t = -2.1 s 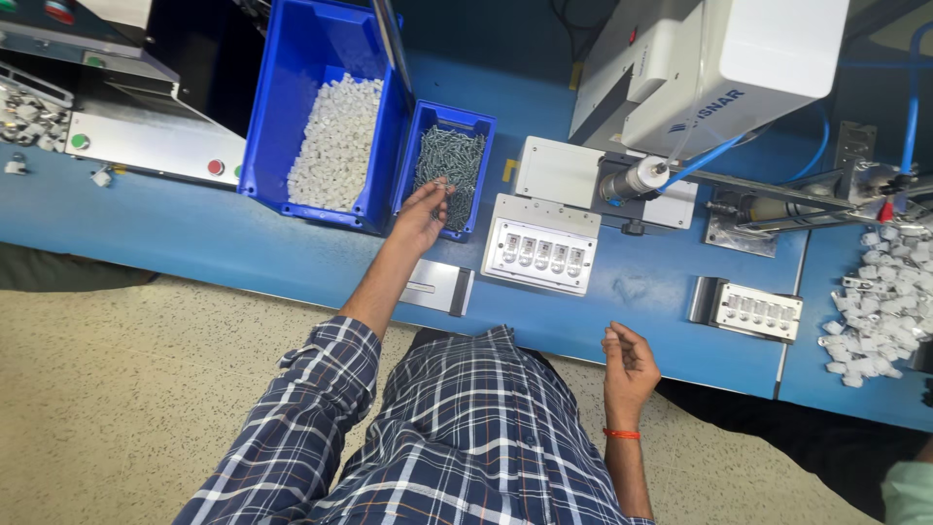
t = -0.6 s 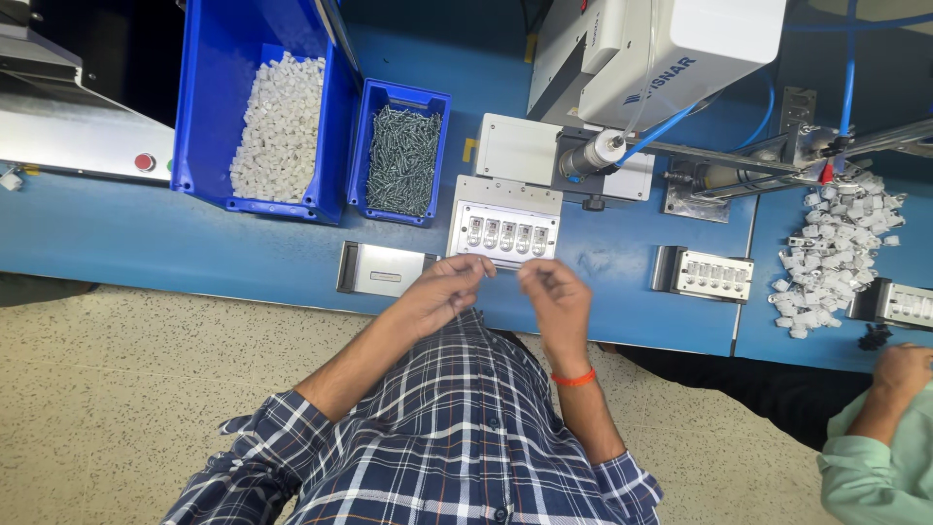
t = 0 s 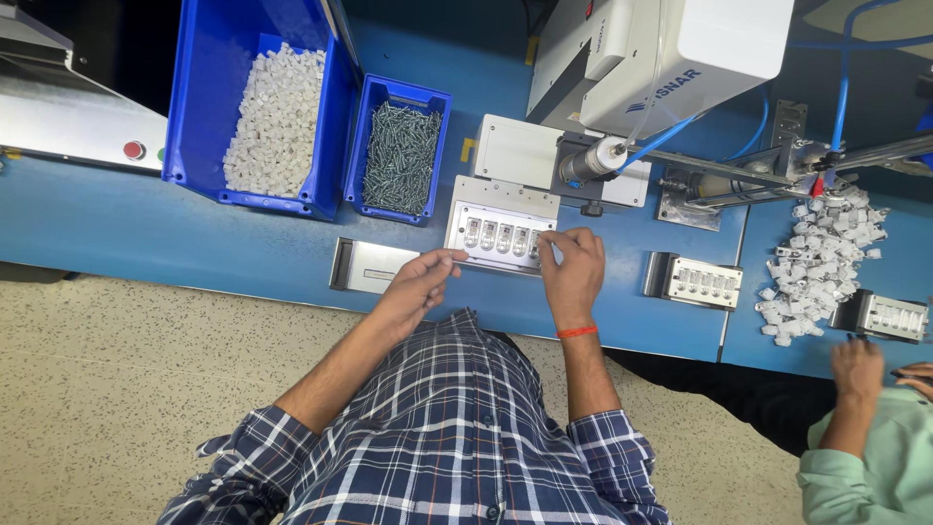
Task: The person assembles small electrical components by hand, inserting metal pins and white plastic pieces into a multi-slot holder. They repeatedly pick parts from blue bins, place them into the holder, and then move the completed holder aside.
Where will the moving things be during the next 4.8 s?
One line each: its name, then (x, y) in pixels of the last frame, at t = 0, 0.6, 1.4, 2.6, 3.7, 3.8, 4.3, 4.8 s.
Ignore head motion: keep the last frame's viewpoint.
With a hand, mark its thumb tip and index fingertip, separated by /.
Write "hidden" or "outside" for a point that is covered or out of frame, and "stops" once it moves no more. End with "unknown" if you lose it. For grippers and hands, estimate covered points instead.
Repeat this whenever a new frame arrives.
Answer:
bunch of small metal pins: hidden hidden (436, 281) (456, 271) (421, 269) (423, 270) (461, 273) (455, 273)
left hand: (448, 258)/(466, 258) (497, 287)/(499, 294) (446, 291)/(462, 266) (457, 279)/(468, 244) (436, 262)/(447, 259) (438, 266)/(449, 265) (474, 275)/(480, 276) (447, 288)/(453, 265)
right hand: (539, 242)/(545, 236) (505, 287)/(504, 276) (522, 242)/(526, 235) (487, 274)/(489, 266) (507, 245)/(512, 237) (509, 245)/(512, 237) (478, 276)/(480, 263) (496, 245)/(498, 236)

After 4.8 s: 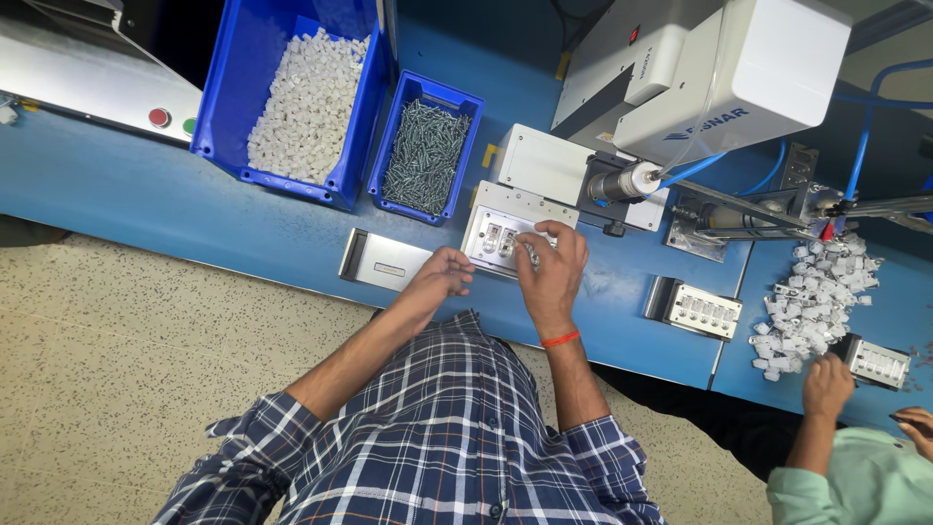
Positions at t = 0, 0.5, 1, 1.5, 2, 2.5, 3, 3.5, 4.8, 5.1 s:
white five-slot holder plate: (522, 245) (522, 245) (522, 245) (522, 245) (523, 242) (515, 248) (375, 264) (380, 263) (350, 258) (350, 258)
bunch of small metal pins: (472, 271) (466, 270) (460, 269) (428, 247) hidden hidden hidden hidden hidden hidden
left hand: (461, 285)/(469, 263) (461, 282)/(465, 241) (470, 278)/(468, 236) (438, 249)/(430, 216) (440, 215)/(432, 187) (376, 260)/(369, 233) (275, 177)/(273, 156) (351, 177)/(346, 139) (320, 129)/(333, 114) (301, 128)/(318, 119)
right hand: (518, 247)/(521, 239) (506, 254)/(506, 235) (479, 279)/(479, 266) (505, 240)/(508, 231) (500, 244)/(515, 214) (502, 268)/(511, 213) (379, 287)/(381, 238) (390, 288)/(391, 242) (391, 288)/(399, 268) (379, 283)/(386, 262)

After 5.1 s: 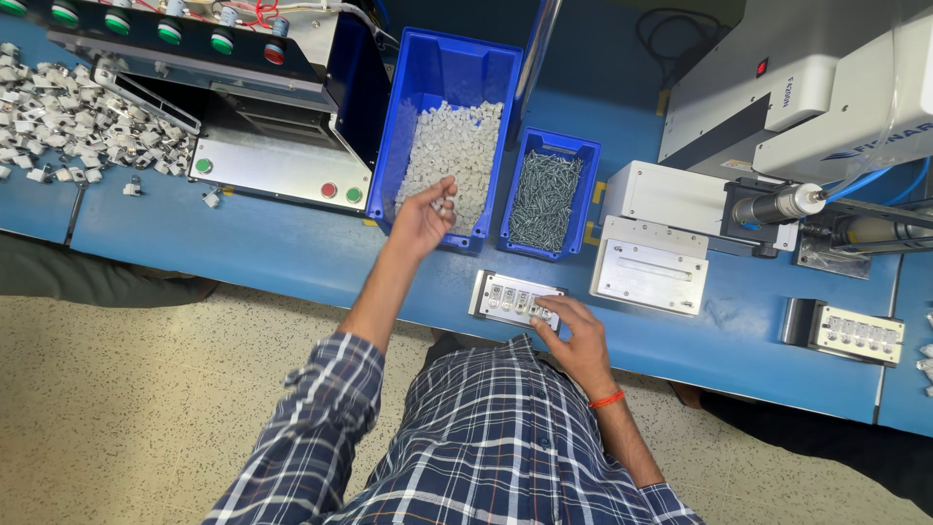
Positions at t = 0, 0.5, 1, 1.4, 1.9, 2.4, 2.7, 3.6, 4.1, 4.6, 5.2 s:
handful of small white plastic pieces: (442, 204) (498, 306) (474, 316) (469, 318) (463, 321) (462, 322) (463, 322) (483, 324) (493, 325) (475, 328) (486, 313)
left hand: (441, 188)/(452, 178) (501, 286)/(521, 277) (478, 286)/(487, 299) (459, 290)/(459, 315) (469, 301)/(471, 317) (469, 299)/(471, 316) (470, 299)/(470, 316) (512, 330)/(512, 336) (507, 307)/(512, 313) (476, 320)/(487, 313) (487, 304)/(497, 297)
right hand: (532, 323)/(536, 302) (520, 298)/(518, 295) (552, 311)/(555, 302) (551, 309)/(551, 302) (551, 310)/(551, 305) (548, 310)/(548, 303) (548, 310)/(548, 303) (542, 319)/(537, 305) (545, 311)/(545, 303) (536, 308)/(538, 302) (528, 307)/(531, 300)

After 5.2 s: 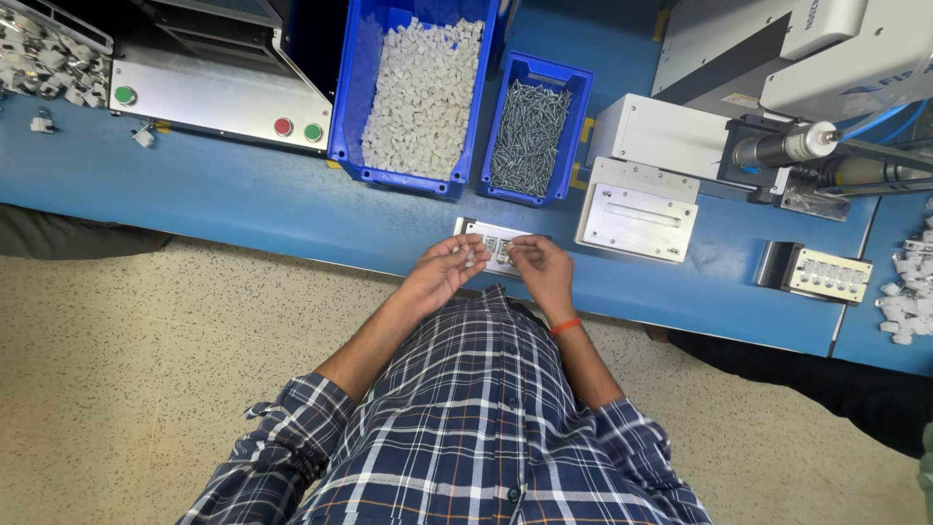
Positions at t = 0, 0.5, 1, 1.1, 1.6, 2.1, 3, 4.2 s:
handful of small white plastic pieces: (466, 257) (477, 248) (477, 247) (477, 248) (461, 234) (440, 255) (468, 244) (439, 256)
left hand: (467, 247)/(479, 239) (481, 240)/(493, 234) (472, 230)/(484, 225) (472, 229)/(484, 224) (460, 226)/(468, 221) (441, 248)/(450, 239) (465, 243)/(477, 228) (440, 252)/(457, 237)
right hand: (512, 250)/(515, 243) (497, 258)/(492, 256) (486, 254)/(488, 246) (481, 254)/(482, 243) (509, 248)/(511, 238) (505, 245)/(507, 241) (473, 253)/(473, 231) (491, 237)/(495, 229)

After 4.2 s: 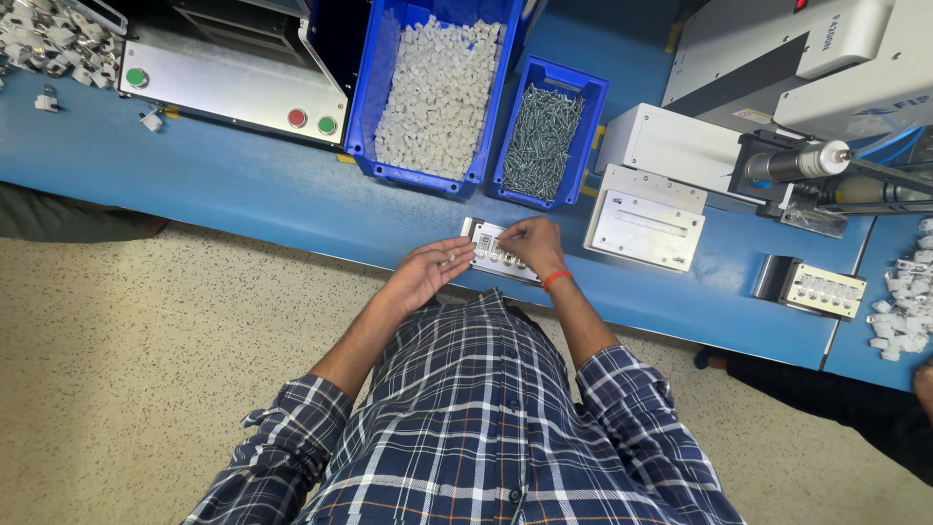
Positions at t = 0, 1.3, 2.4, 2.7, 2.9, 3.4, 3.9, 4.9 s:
bunch of assembled white switch components: hidden hidden (507, 245) (521, 251) (530, 255) (553, 266) (486, 236) (169, 150)
left hand: (450, 255)/(467, 242) (440, 180)/(428, 132) (485, 249)/(483, 234) (485, 242)/(482, 242) (502, 259)/(496, 243) (495, 243)/(492, 241) (442, 221)/(463, 221) (138, 144)/(136, 136)
right hand: (500, 244)/(504, 237) (493, 244)/(494, 236) (522, 255)/(530, 243) (518, 270)/(528, 252) (521, 265)/(536, 252) (538, 262)/(545, 249) (507, 239)/(518, 222) (410, 237)/(406, 219)

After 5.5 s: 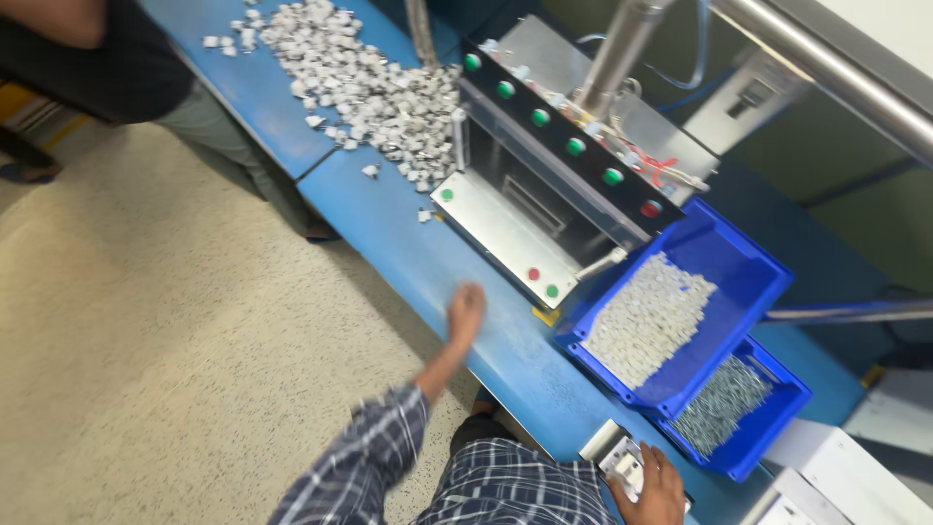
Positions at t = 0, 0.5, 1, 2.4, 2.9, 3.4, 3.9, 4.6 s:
white five-slot holder plate: (641, 481) (681, 522) outside outside stops
left hand: (479, 286)/(478, 287) (573, 485)/(619, 442) (581, 447)/(620, 386) (532, 391)/(542, 323) (536, 397)/(546, 328) (535, 396)/(546, 326) (557, 392)/(575, 320) (555, 381)/(567, 312)
right hand: (612, 476)/(644, 442) outside/(683, 492) outside outside outside/(851, 523) outside outside outside

